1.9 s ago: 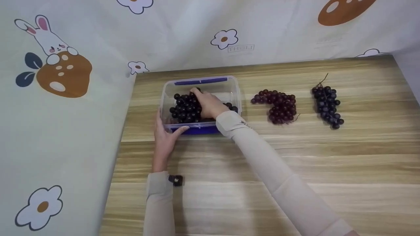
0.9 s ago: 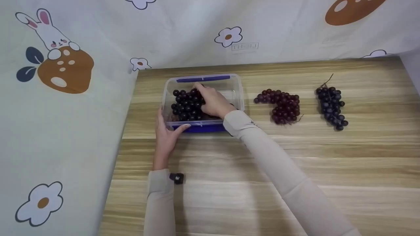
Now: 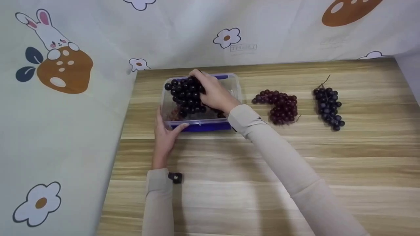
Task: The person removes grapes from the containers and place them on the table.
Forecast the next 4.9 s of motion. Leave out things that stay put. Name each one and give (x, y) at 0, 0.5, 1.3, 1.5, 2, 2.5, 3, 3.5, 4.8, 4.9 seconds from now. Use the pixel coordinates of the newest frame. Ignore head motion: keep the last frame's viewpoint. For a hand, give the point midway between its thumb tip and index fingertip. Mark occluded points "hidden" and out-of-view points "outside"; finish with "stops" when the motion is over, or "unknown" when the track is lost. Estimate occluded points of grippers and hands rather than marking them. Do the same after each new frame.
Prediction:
large bunch of black grapes: (192, 95) (192, 91) (193, 85) (193, 83) (198, 81) (208, 80) (222, 82) (239, 92) (271, 138) (273, 142)
right hand: (193, 86) (191, 83) (193, 74) (194, 72) (200, 71) (212, 69) (229, 70) (249, 81) (280, 130) (281, 133)

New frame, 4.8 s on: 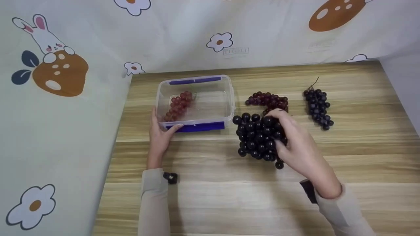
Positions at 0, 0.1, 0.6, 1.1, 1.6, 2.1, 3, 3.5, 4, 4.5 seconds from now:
large bunch of black grapes: (262, 137) (264, 141) (268, 159) (270, 170) (268, 170) (267, 165) (262, 168) stops
right hand: (271, 129) (272, 133) (276, 148) (273, 158) (269, 157) (272, 149) (264, 146) (254, 140) (242, 127) (220, 110)

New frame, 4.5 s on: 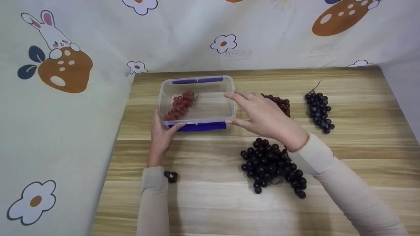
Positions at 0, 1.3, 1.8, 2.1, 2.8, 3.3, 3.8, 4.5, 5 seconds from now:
right hand: (223, 110) (188, 96) (182, 97) (182, 100) (181, 106) (179, 106) (177, 104) (182, 106) (179, 104)

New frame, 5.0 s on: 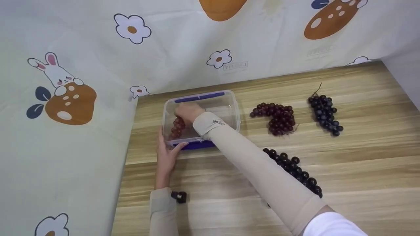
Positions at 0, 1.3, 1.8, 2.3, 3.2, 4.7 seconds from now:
small bunch of light red grapes: (181, 121) (188, 115) (187, 116) (196, 116) (226, 115) (297, 126)
right hand: (182, 122) (188, 116) (187, 118) (197, 117) (225, 117) (298, 128)

